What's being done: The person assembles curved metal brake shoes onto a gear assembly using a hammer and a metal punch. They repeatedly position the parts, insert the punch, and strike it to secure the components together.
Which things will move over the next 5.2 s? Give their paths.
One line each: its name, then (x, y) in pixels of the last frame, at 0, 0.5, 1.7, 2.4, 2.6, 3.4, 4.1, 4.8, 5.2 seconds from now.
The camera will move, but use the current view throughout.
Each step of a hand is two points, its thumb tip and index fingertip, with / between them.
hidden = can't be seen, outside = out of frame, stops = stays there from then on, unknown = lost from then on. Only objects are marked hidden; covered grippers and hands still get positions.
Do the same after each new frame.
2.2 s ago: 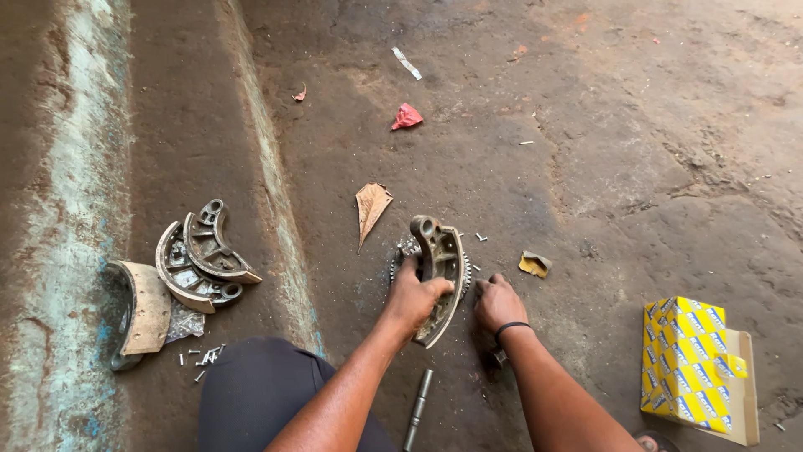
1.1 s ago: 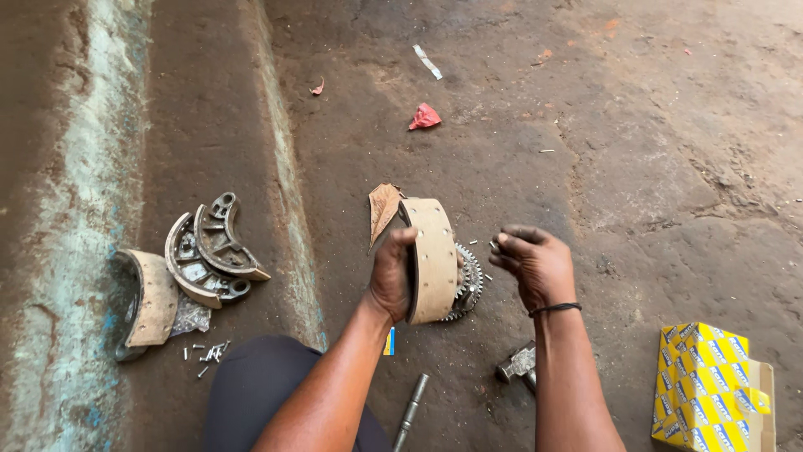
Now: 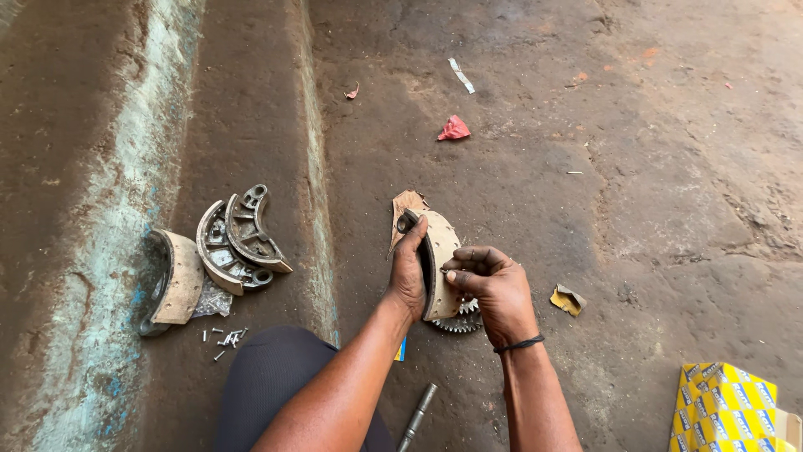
curved brake shoe with tan lining: (435, 264) (439, 256) (497, 279) (518, 285) (508, 272) (509, 270) (511, 265) (517, 277) (515, 278)
steel punch rod: (418, 418) (418, 418) (418, 418) (418, 418) (412, 425) (513, 301) (514, 297) (512, 295) (509, 291)
steel hammer: (557, 418) (557, 418) (557, 418) (557, 418) (557, 418) (557, 418) (557, 418) (544, 405) (621, 298)
left hand: (419, 217)/(444, 230) (429, 215)/(447, 227) (468, 298)/(491, 259) (489, 294)/(511, 271) (483, 288)/(496, 257) (503, 317)/(503, 254) (516, 307)/(500, 283) stops
right hand: (453, 273)/(457, 254) (460, 274)/(460, 268) (484, 304)/(483, 304) (460, 339)/(469, 342) (423, 384)/(442, 375) (511, 282)/(523, 269) (510, 281)/(525, 272) (538, 408)/(555, 395) (605, 309)/(609, 294)

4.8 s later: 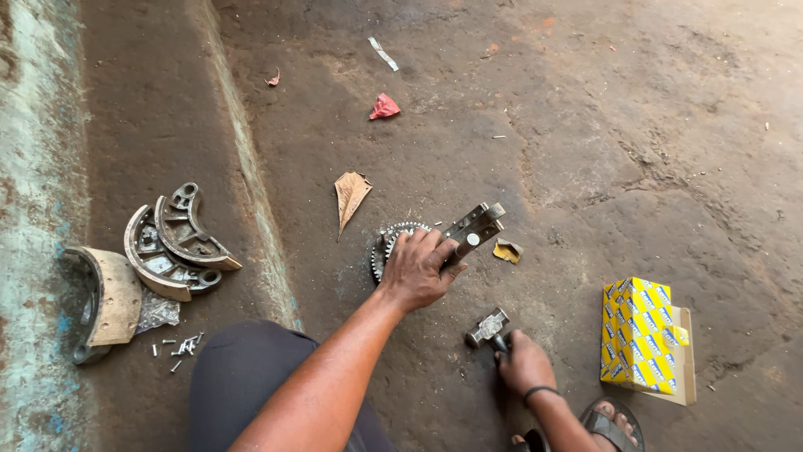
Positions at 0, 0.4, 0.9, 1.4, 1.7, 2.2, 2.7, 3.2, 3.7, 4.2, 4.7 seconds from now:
steel punch rod: (460, 249) (458, 246) (457, 248) (432, 231) (440, 234) (450, 246) (455, 242) (436, 228) (433, 226) (447, 243) (452, 243)
steel hammer: (501, 348) (549, 229) (526, 225) (523, 223) (521, 218) (497, 222) (721, 130) (541, 214) (548, 206) (517, 217) (760, 102)
left hand: (463, 266)/(453, 248) (461, 267)/(453, 247) (461, 267)/(451, 256) (446, 250)/(434, 240) (449, 254)/(438, 237) (452, 257)/(444, 244) (454, 258)/(448, 246) (447, 250)/(435, 238) (441, 245)/(430, 234) (449, 258)/(441, 241) (452, 259)/(446, 241)
right hand: (496, 354)/(509, 340) (539, 249)/(541, 236) (515, 238)/(529, 225) (510, 235)/(521, 223) (506, 228)/(517, 211) (491, 248)/(503, 234) (562, 223)/(557, 214) (531, 229)/(545, 214) (534, 221)/(544, 204) (507, 238)/(514, 217) (640, 210)/(632, 213)

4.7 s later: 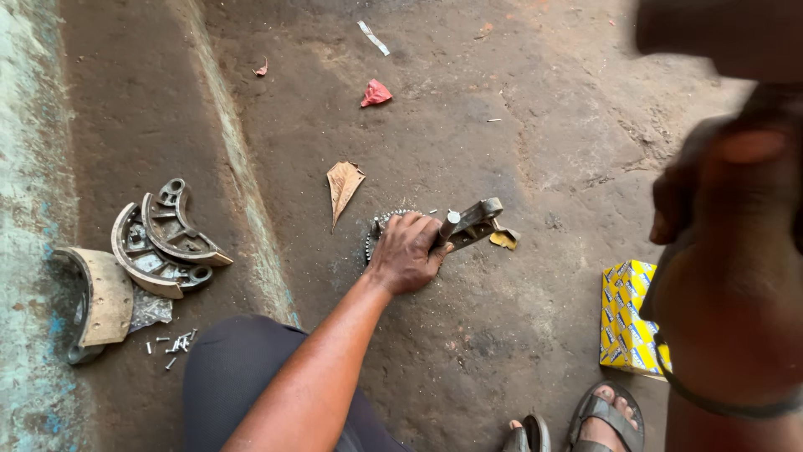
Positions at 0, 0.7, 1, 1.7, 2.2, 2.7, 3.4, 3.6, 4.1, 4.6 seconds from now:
curved brake shoe with tan lining: (467, 229) (456, 220) (443, 211) (450, 218) (454, 222) (443, 216) (445, 220) (446, 218) (445, 220) (455, 225)
steel punch rod: (445, 231) (424, 216) (409, 203) (423, 217) (423, 220) (409, 212) (402, 211) (418, 219) (423, 229) (431, 236)
steel hammer: (753, 69) (519, 187) (521, 187) (519, 184) (523, 220) (474, 244) (464, 251) (464, 250) (461, 251) (558, 192)
left hand: (448, 247)/(441, 229) (438, 237)/(427, 223) (426, 222)/(414, 222) (434, 234)/(425, 220) (436, 236)/(426, 222) (425, 229)/(415, 224) (427, 222)/(418, 218) (434, 234)/(422, 227) (435, 242)/(424, 230) (439, 248)/(430, 221)
right hand: (632, 191)/(624, 194) (514, 207)/(527, 180) (513, 204)/(526, 176) (512, 200)/(523, 174) (486, 212)/(500, 212) (439, 237)/(453, 245) (436, 249)/(444, 243) (436, 250)/(444, 243) (433, 249)/(438, 251) (538, 201)/(534, 194)

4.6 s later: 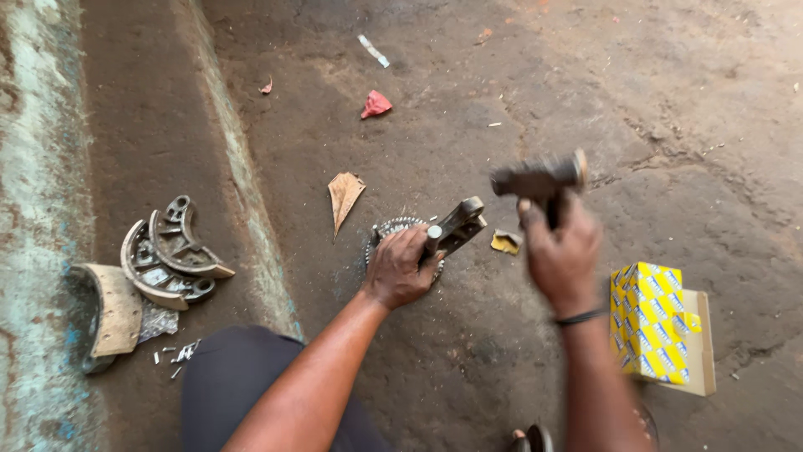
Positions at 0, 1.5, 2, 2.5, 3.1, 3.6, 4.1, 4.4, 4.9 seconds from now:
curved brake shoe with tan lining: (454, 231) (450, 225) (450, 236) (456, 231) (411, 200) (397, 217) (392, 214) (383, 217) (395, 216)
steel punch rod: (430, 244) (422, 230) (429, 235) (430, 238) (359, 198) (360, 214) (355, 209) stops
steel hammer: (546, 196) (491, 196) (460, 209) (542, 89) (511, 284) (498, 304) stops
small metal rivet: hidden hidden hidden hidden hidden (452, 251) (452, 251) (456, 258) (457, 222)
left hand: (438, 255)/(429, 229) (434, 243)/(422, 234) (438, 248)/(427, 237) (437, 250)/(431, 235) (379, 199)/(380, 199) (370, 205)/(394, 203) (366, 202)/(388, 203) (357, 206)/(381, 202) (362, 204)/(376, 208)
right hand: (531, 205)/(528, 198) (505, 209)/(513, 197) (469, 221)/(476, 200) (536, 163)/(567, 134) (504, 274)/(508, 285) (477, 240)/(484, 238) (468, 221)/(467, 215) (462, 261)/(465, 254) (461, 228)/(461, 230)

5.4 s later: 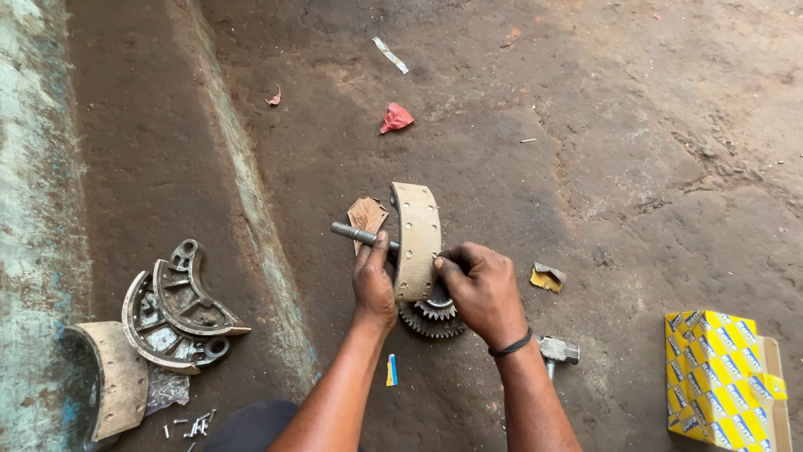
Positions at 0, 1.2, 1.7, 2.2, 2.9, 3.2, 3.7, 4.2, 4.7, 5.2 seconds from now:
curved brake shoe with tan lining: (417, 242) (413, 249) (418, 276) (439, 274) (474, 292) (473, 291) (474, 290) (481, 291) (484, 287) (475, 298)
steel punch rod: (368, 237) (369, 241) (379, 248) (384, 221) (422, 269) (423, 269) (427, 273) (444, 276) (454, 311) (397, 364)
small metal rivet: (437, 259) (428, 244) hidden hidden hidden hidden hidden hidden hidden hidden
left hand: (380, 233)/(394, 224) (386, 232)/(413, 225) (404, 245)/(428, 251) (395, 220)/(400, 236) (453, 268)/(445, 254) (455, 263)/(443, 251) (460, 271)/(449, 265) (478, 282)/(462, 275) (479, 281)/(473, 278) (459, 255)/(453, 254)
right hand: (440, 260)/(446, 261) (441, 284)/(437, 241) (448, 281)/(436, 259) (474, 268)/(470, 259) (485, 303)/(479, 297) (479, 304)/(472, 296) (473, 304)/(469, 299) (479, 306)/(475, 295) (475, 299)/(472, 289) (460, 308)/(456, 322)

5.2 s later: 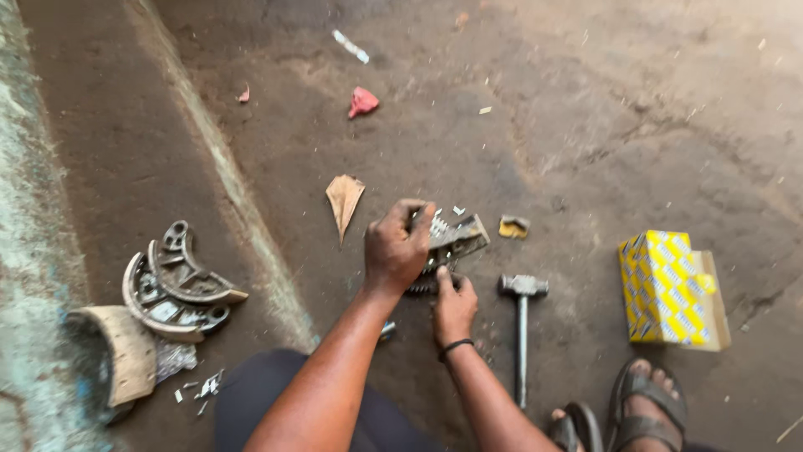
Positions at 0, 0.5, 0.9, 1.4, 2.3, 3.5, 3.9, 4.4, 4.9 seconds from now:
curved brake shoe with tan lining: (449, 244) (454, 243) (456, 237) (441, 235) (460, 239) (464, 245) (460, 236) stops
steel punch rod: (389, 329) (389, 332) (468, 281) (451, 226) (455, 228) (459, 228) (454, 223) (463, 231) (460, 236)
steel hammer: (522, 318) (522, 318) (522, 318) (522, 318) (525, 287) (507, 225) (525, 194) (504, 207) (499, 216)
left hand: (431, 206)/(426, 208) (452, 222)/(444, 222) (450, 230)/(447, 217) (463, 235)/(446, 227) (469, 240)/(459, 224) (474, 239)/(461, 229) (467, 234)/(454, 221) (476, 243)/(460, 233) (475, 244)/(458, 239)
right hand: (441, 270)/(439, 284) (398, 339)/(392, 328) (475, 264)/(473, 259) (450, 233)/(451, 222) (521, 298)/(532, 301) (538, 265)/(528, 228) (533, 232)/(534, 193) (513, 241)/(519, 199) (508, 248)/(513, 210)

